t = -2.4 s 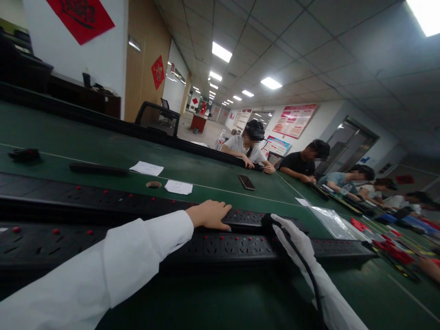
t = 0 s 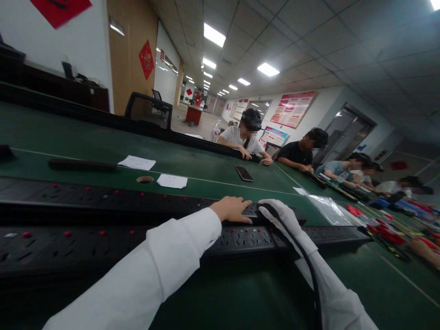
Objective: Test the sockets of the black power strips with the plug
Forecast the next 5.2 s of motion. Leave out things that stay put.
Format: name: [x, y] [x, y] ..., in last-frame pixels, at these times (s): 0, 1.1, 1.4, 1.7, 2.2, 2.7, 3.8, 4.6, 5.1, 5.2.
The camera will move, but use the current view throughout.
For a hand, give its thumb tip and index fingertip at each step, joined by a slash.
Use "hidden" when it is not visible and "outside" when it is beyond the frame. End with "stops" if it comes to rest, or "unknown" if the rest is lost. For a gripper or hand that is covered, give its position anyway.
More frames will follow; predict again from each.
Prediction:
black test plug with cable: [262, 211] [261, 210] [262, 211] [262, 211] [261, 211] [262, 212] [258, 212] [249, 210] stops
left hand: [253, 222]/[253, 201] [252, 214]/[250, 201] [252, 221]/[250, 201] [251, 222]/[250, 200] [251, 222]/[250, 200] [251, 223]/[250, 200] [251, 222]/[250, 201] [251, 222]/[249, 203] [251, 222]/[246, 204] [251, 222]/[244, 205]
right hand: [264, 209]/[261, 203] [263, 208]/[261, 203] [264, 207]/[260, 201] [264, 207]/[261, 201] [264, 207]/[261, 201] [265, 207]/[261, 200] [268, 201]/[262, 197] [256, 202]/[251, 198] [252, 204]/[247, 198] [252, 204]/[246, 199]

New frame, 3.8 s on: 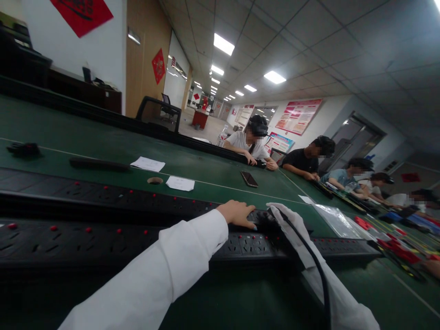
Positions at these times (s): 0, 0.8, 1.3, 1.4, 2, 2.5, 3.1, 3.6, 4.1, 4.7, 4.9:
black test plug with cable: [265, 219] [256, 216] stops
right hand: [275, 208]/[269, 204] [264, 209]/[258, 205] [260, 211]/[254, 204] [259, 211]/[253, 205] [259, 213]/[252, 206] stops

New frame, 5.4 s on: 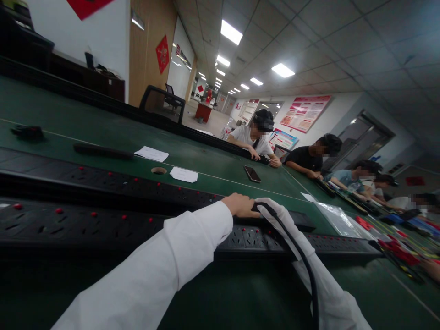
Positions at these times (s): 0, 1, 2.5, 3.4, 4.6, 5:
black test plug with cable: [258, 209] [258, 210] [253, 211] [250, 208] stops
left hand: [264, 216]/[254, 205] [254, 224]/[246, 201] [250, 224]/[240, 206] stops
right hand: [262, 208]/[258, 200] [262, 207]/[257, 201] [264, 193]/[259, 187] [252, 201]/[250, 191] [252, 201]/[249, 191] [248, 203]/[244, 194]

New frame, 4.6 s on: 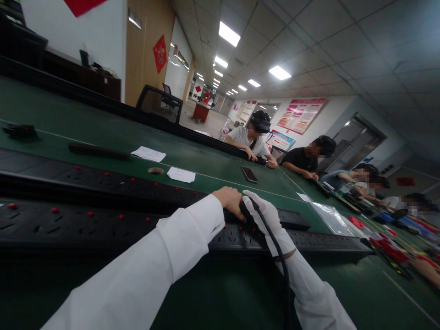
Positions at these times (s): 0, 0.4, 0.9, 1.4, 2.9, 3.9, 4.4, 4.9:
left hand: [246, 223]/[238, 206] [246, 223]/[239, 205] [245, 221]/[243, 202] [246, 223]/[244, 204] [246, 224]/[243, 208] [246, 224]/[244, 206] [241, 225]/[239, 198] [234, 224]/[234, 203]

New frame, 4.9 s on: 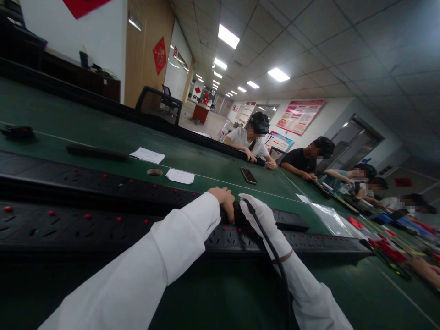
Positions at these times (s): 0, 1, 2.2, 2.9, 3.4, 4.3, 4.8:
black test plug with cable: [240, 210] [245, 208] [250, 206] [229, 205] stops
left hand: [233, 225]/[233, 204] [224, 220]/[220, 203] stops
right hand: [244, 203]/[241, 194] [244, 203]/[241, 195] [249, 198]/[247, 193] [233, 196]/[232, 192] [233, 198]/[231, 193] [226, 201]/[229, 192] [231, 209]/[234, 192]

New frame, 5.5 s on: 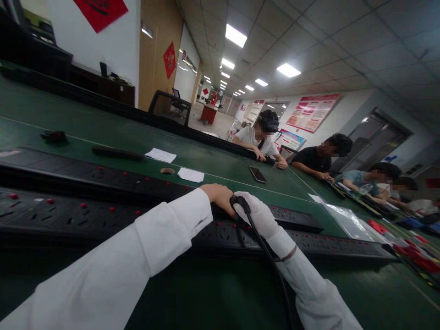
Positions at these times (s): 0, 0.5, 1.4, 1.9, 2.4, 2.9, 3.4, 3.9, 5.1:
black test plug with cable: [235, 202] [235, 201] [236, 201] [235, 202] [238, 202] [237, 201] [239, 201] [243, 201] [224, 195]
left hand: [236, 218]/[232, 202] [237, 218]/[232, 203] [237, 218]/[234, 203] [234, 218]/[235, 204] [227, 189]/[217, 195] [235, 191]/[221, 194] [233, 192]/[220, 195] [233, 192]/[220, 195] [226, 191]/[219, 191]
right hand: [239, 205]/[236, 195] [238, 205]/[236, 195] [238, 206]/[236, 194] [238, 205]/[236, 194] [239, 205]/[237, 194] [239, 204]/[238, 193] [240, 203]/[240, 193] [240, 200]/[241, 189] [226, 195]/[226, 186]

